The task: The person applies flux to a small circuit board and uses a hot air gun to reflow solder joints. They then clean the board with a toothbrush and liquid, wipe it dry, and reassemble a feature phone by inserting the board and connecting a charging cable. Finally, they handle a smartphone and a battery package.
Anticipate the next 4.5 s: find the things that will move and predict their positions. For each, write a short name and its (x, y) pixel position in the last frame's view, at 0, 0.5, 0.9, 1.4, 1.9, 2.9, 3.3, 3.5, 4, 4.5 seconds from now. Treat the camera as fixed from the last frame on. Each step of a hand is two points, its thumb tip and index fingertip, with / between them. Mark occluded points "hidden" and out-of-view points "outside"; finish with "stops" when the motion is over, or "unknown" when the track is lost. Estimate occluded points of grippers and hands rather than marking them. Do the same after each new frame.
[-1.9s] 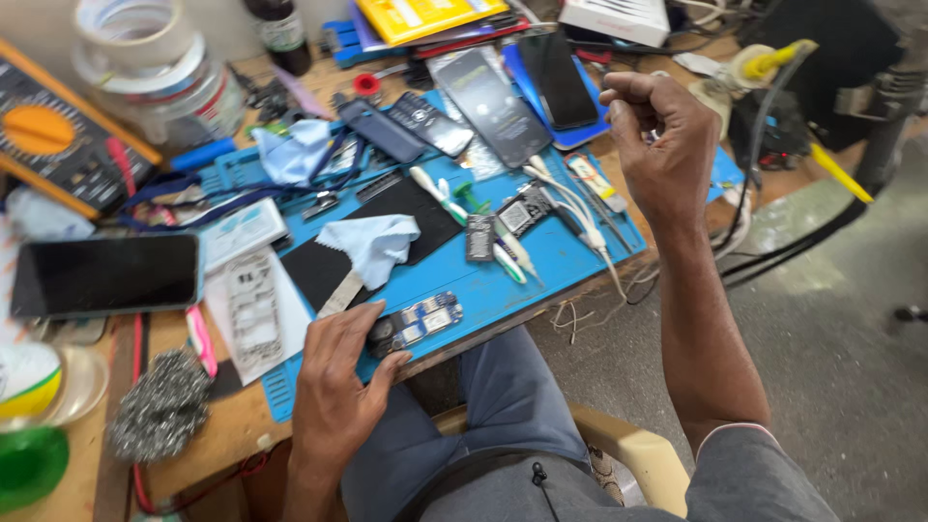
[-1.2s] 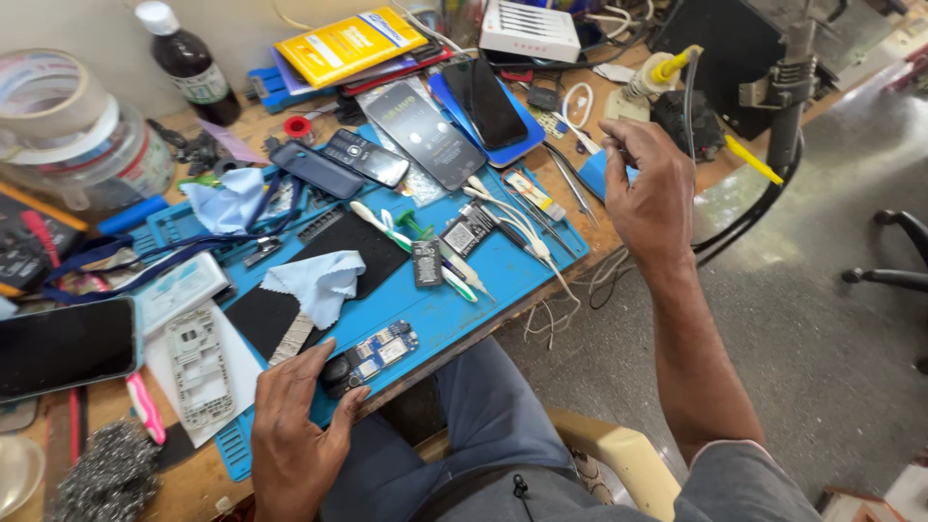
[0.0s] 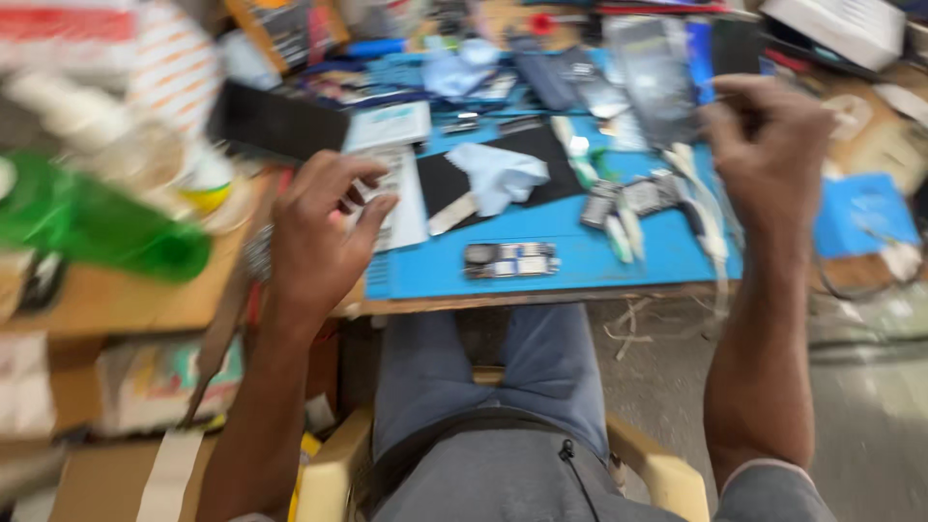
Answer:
flux syringe with green plunger: (621, 207) (632, 197) (756, 205) (645, 255) (624, 249) (622, 248) (622, 247) (622, 247) (631, 242) (621, 241)
left hand: (392, 198)/(380, 173) (550, 163)/(541, 141) (514, 291)/(516, 232) (511, 281)/(513, 236) stops
right hand: (689, 113)/(688, 96) (641, 217)/(648, 137) (725, 235)/(820, 176) (619, 257)/(731, 255) (602, 253)/(693, 246) (599, 253)/(689, 241) (602, 250)/(689, 241) (601, 251)/(688, 240) (608, 245)/(701, 235) (602, 243)/(688, 226)

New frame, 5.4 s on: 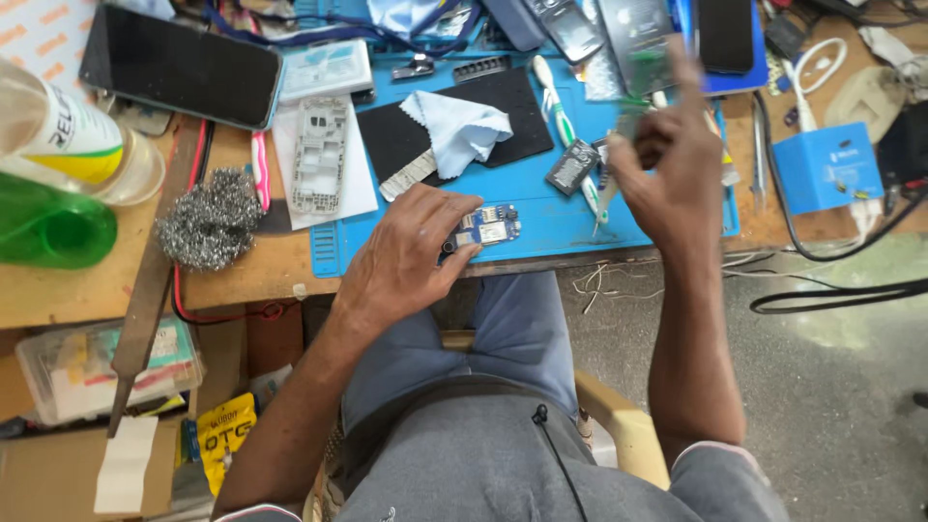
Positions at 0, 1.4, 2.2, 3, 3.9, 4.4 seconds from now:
flux syringe with green plunger: (621, 152) (596, 119) stops
black hot air gun: hidden outside (663, 314) (795, 263) (641, 141) outside
small blue circuit board: (478, 229) (444, 222) (461, 227) (461, 227) (479, 226) (476, 233)
left hand: (474, 250)/(474, 197) (442, 221)/(431, 158) (593, 361)/(603, 293) (574, 305)/(574, 255) (475, 248)/(469, 209) outside

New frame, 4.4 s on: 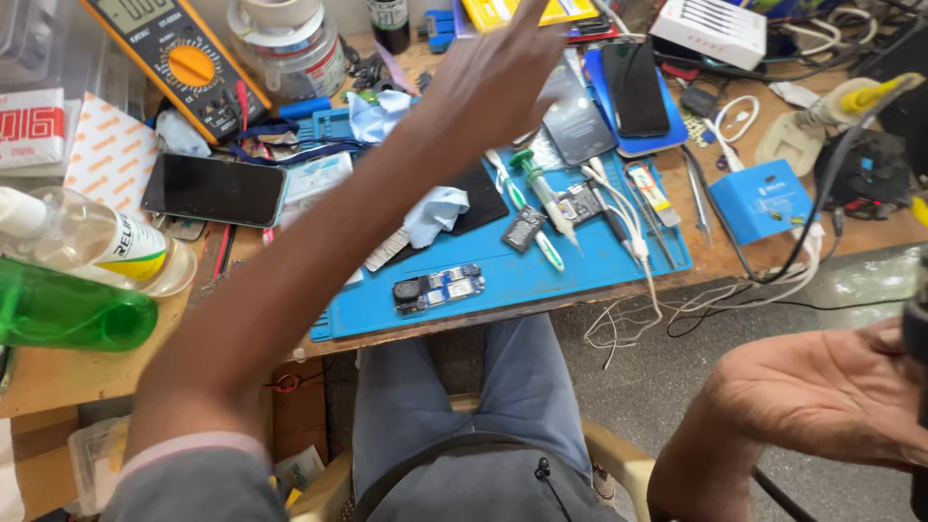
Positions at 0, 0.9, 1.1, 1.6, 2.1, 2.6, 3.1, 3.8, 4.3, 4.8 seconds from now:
black hot air gun: (916, 348) (769, 336) (695, 301) (576, 233) (565, 207) (566, 209) stops
left hand: (579, 93)/(567, 38) (499, 228)/(495, 184) (449, 312)/(438, 269) (456, 305)/(450, 274) stops
right hand: (901, 440)/outside (833, 378)/(825, 343) (711, 286)/(703, 259) (527, 218)/(552, 195) (515, 200)/(540, 188) (516, 203)/(538, 183) (515, 210)/(534, 187) (518, 204)/(538, 184) (521, 205)/(542, 184) (519, 213)/(536, 190)

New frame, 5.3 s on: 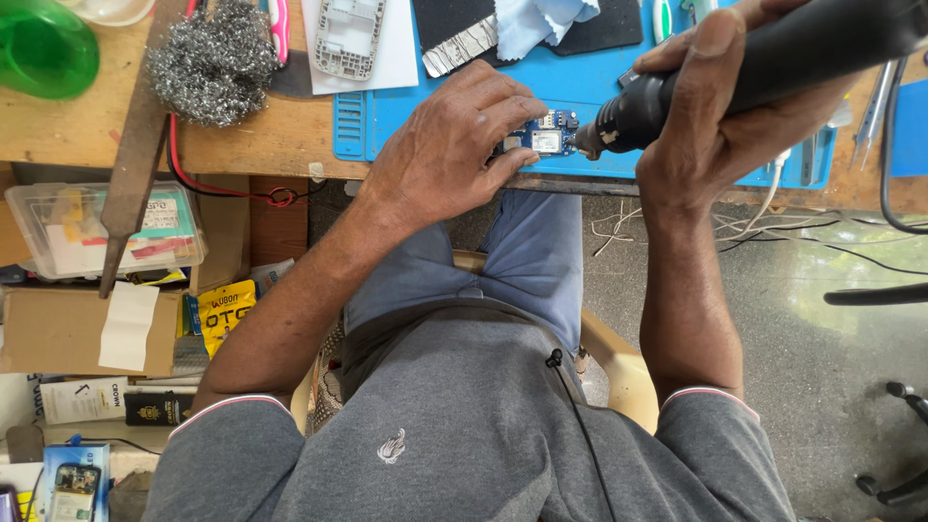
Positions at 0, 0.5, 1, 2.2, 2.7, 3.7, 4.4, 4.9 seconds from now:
right hand: (717, 37)/(782, 2) (723, 35)/(779, 9) (713, 46)/(780, 21) (713, 51)/(798, 12) (706, 51)/(802, 12) (718, 43)/(817, 8) (711, 36)/(806, 0) (718, 42)/(820, 2)

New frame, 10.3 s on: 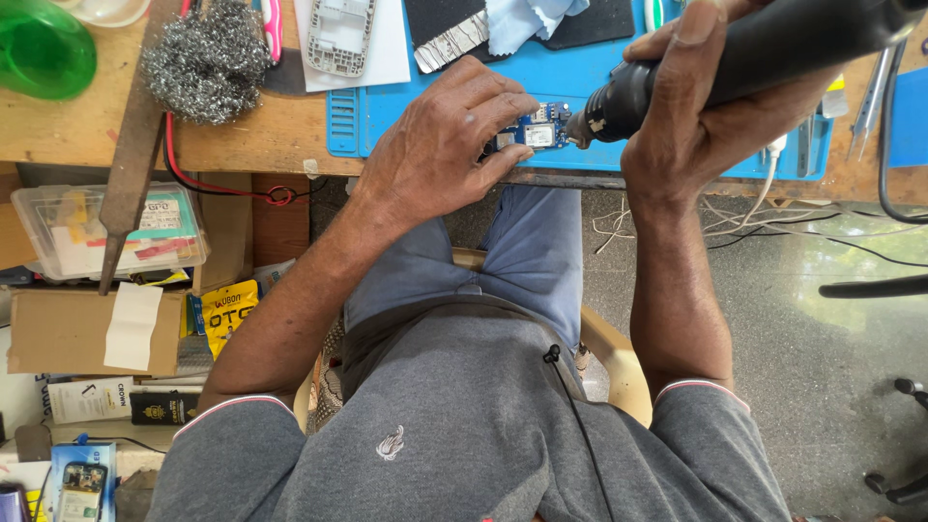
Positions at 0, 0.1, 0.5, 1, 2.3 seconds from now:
right hand: (696, 32)/outside (696, 31)/outside (694, 30)/(748, 8) (694, 30)/(761, 0) (694, 27)/outside

